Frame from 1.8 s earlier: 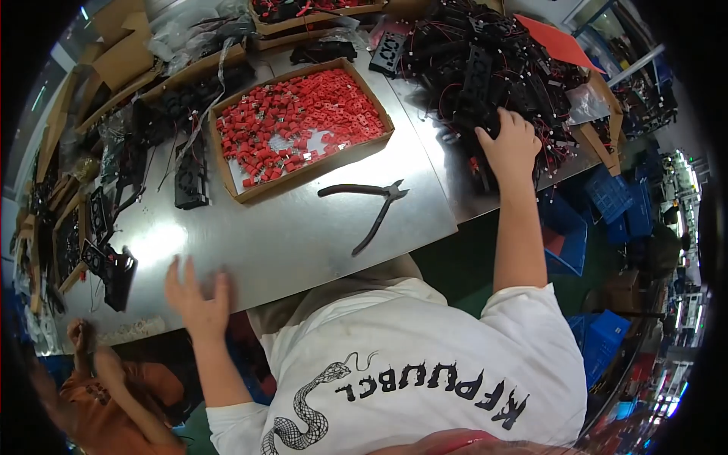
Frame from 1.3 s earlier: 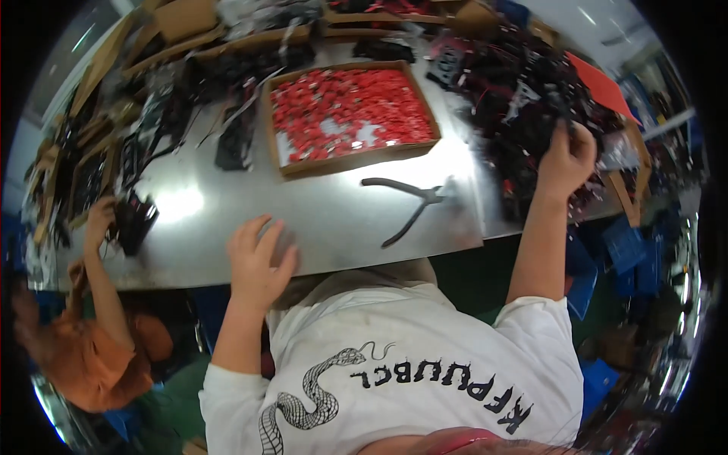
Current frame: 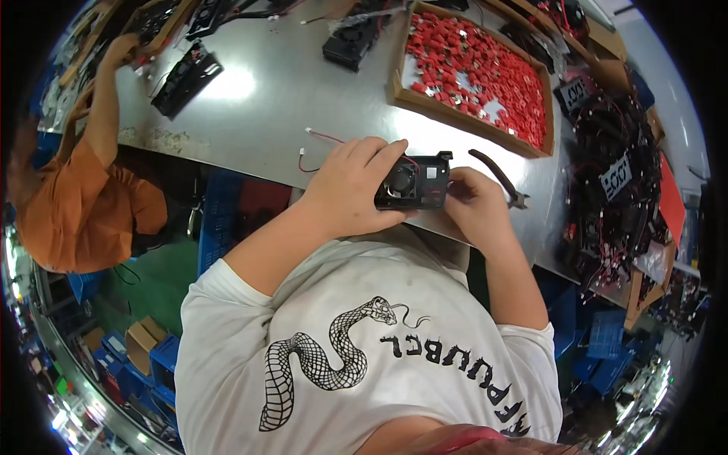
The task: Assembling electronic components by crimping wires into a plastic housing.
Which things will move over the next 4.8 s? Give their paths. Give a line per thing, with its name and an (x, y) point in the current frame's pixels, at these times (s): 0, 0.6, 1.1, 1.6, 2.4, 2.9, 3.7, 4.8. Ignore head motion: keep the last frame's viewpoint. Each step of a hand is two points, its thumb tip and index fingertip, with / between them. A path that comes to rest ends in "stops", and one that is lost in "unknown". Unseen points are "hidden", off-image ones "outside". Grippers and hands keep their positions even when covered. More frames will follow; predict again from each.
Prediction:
dark-handled cutting pliers: (504, 188) (504, 188) (504, 188) (504, 188) (504, 188) (504, 188) (504, 188) (503, 215)
black fan housing with wires: (396, 182) (404, 197) (403, 176) (399, 176) (402, 197) (404, 200) (393, 192) (421, 203)
small red switch: (448, 191) (436, 192) (429, 170) (425, 174) (432, 192) hidden hidden hidden
small flat red plate: hidden hidden hidden hidden (512, 109) (436, 191) (421, 186) (450, 199)
left hand: (402, 208)/(406, 146) (413, 233)/(417, 161) (411, 214)/(413, 144) (405, 209)/(412, 152) (412, 228)/(418, 172) (411, 228)/(418, 174) (401, 220)/(407, 165) (420, 230)/(436, 181)
right hand: (443, 194)/(447, 176) (452, 203)/(464, 200) (442, 188)/(453, 193) (438, 185)/(435, 173) (496, 118)/(496, 104) (447, 200)/(443, 187) (469, 234)/(486, 163) (591, 239)/(531, 219)

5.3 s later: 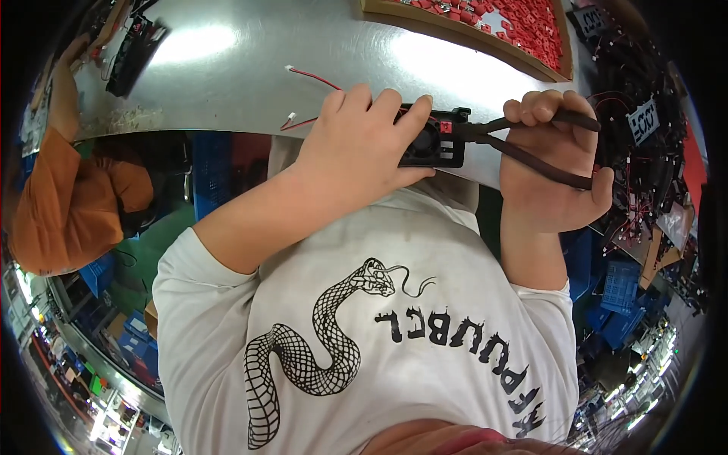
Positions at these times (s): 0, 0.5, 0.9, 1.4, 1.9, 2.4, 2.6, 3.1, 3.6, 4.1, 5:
dark-handled cutting pliers: (523, 143) (518, 142) (518, 151) (527, 170) (505, 157) (501, 160) (518, 173) (526, 149) (511, 133) (508, 178) (505, 166)
left hand: (417, 171)/(424, 105) (412, 170)/(418, 104) (414, 170)/(422, 105) (407, 172)/(427, 112) (405, 169)/(423, 109) (407, 168)/(420, 111) (404, 174)/(433, 121) (402, 161)/(424, 101) stops
right hand: (619, 189)/(568, 89) (611, 197)/(563, 101) (600, 214)/(551, 127) (603, 244)/(551, 161) (577, 244)/(518, 123) (558, 229)/(481, 134) (563, 219)/(486, 205) (608, 226)/(580, 88) (590, 206)/(558, 79) (544, 287)/(560, 191) (567, 264)/(567, 143)

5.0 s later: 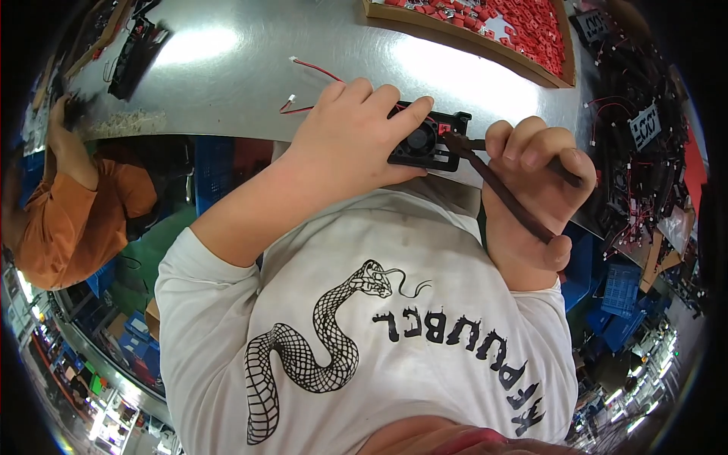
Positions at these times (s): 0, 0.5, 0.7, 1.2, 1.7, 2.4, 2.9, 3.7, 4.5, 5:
dark-handled cutting pliers: (508, 177) (528, 154) (502, 174) (501, 120) stops
black fan housing with wires: (411, 134) (402, 132) (274, 73) (140, 60) stops
black fan housing with wires: (644, 127) (644, 127) (644, 127) (644, 127) (643, 121) (425, 132) (373, 112) (395, 125) (378, 123) (387, 121)
small flat red plate: (444, 130) (441, 128) (308, 55) hidden hidden (138, 34) stops
small red switch: hidden hidden hidden hidden hidden hidden (478, 6) (434, 115) (410, 114) (423, 114)
left hand: (407, 167)/(429, 106) (399, 161)/(419, 102) (285, 102)/(273, 46) (314, 117)/(316, 69) (349, 132)/(364, 105) (437, 150)/(481, 102) (380, 141)/(374, 78) (416, 169)/(400, 80) (393, 162)/(389, 89) (404, 158)/(397, 84)
right hand: (567, 275)/(571, 157) (613, 227)/(602, 143) (470, 199)/(489, 134) (622, 112)/(646, 120) (645, 124)/(657, 123) (477, 152)/(444, 101) (480, 14)/(479, 7) (451, 125)/(469, 116) (438, 129)/(440, 112) (434, 124)/(432, 111)

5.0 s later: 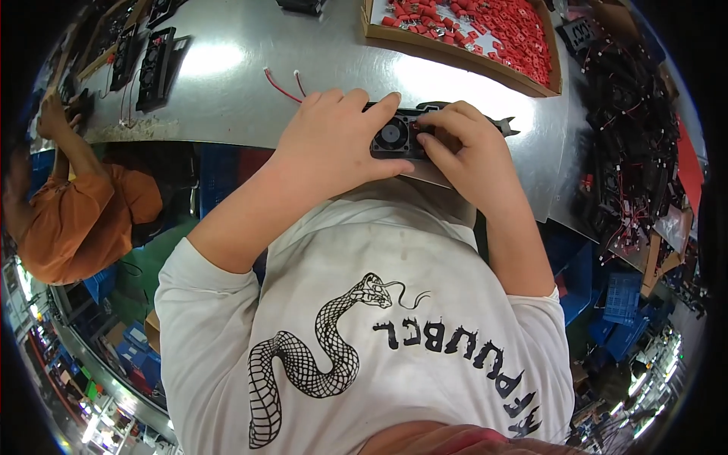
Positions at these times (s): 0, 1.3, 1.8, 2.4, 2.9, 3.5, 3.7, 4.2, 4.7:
dark-handled cutting pliers: (487, 121) (487, 121) (487, 121) (487, 121) (520, 152) (497, 142) (487, 136) (499, 139) (499, 163)
black fan housing with wires: (382, 133) (385, 132) (381, 130) (374, 132) (403, 141) (403, 148) stops
small flat red plate: hidden (420, 124) (417, 123) (407, 122) (433, 136) (435, 141) (432, 139) (434, 138) (437, 147)
left hand: (399, 167)/(392, 99) (401, 168)/(394, 102) (400, 167)/(391, 103) (394, 165)/(384, 102) (410, 176)/(411, 112) (414, 173)/(414, 116) (412, 176)/(411, 121) (411, 179)/(411, 118) (412, 183)/(419, 125)
right hand: (426, 135)/(424, 123) (432, 133)/(434, 125) (429, 129)/(432, 122) (444, 155)/(431, 96) (601, 180)/(531, 144) (558, 150)/(453, 119) (583, 153)/(473, 111) (587, 187)/(531, 97) (573, 205)/(488, 144)

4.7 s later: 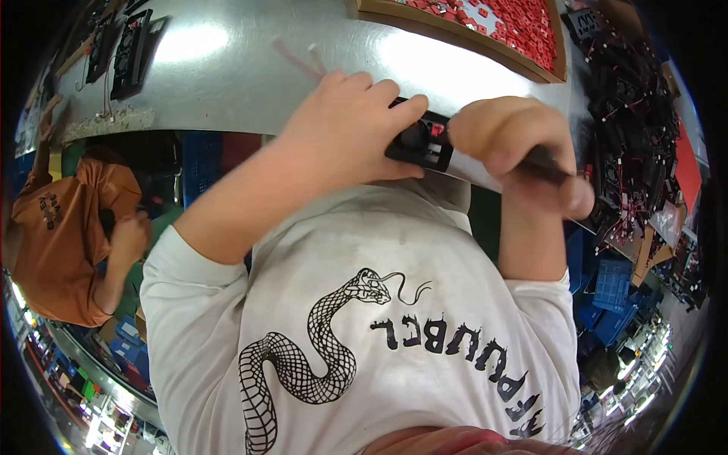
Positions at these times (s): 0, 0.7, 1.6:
dark-handled cutting pliers: (514, 154) (501, 134) (516, 132)
right hand: (588, 204)/(504, 132) (585, 234)/(487, 80) (613, 188)/(555, 78)

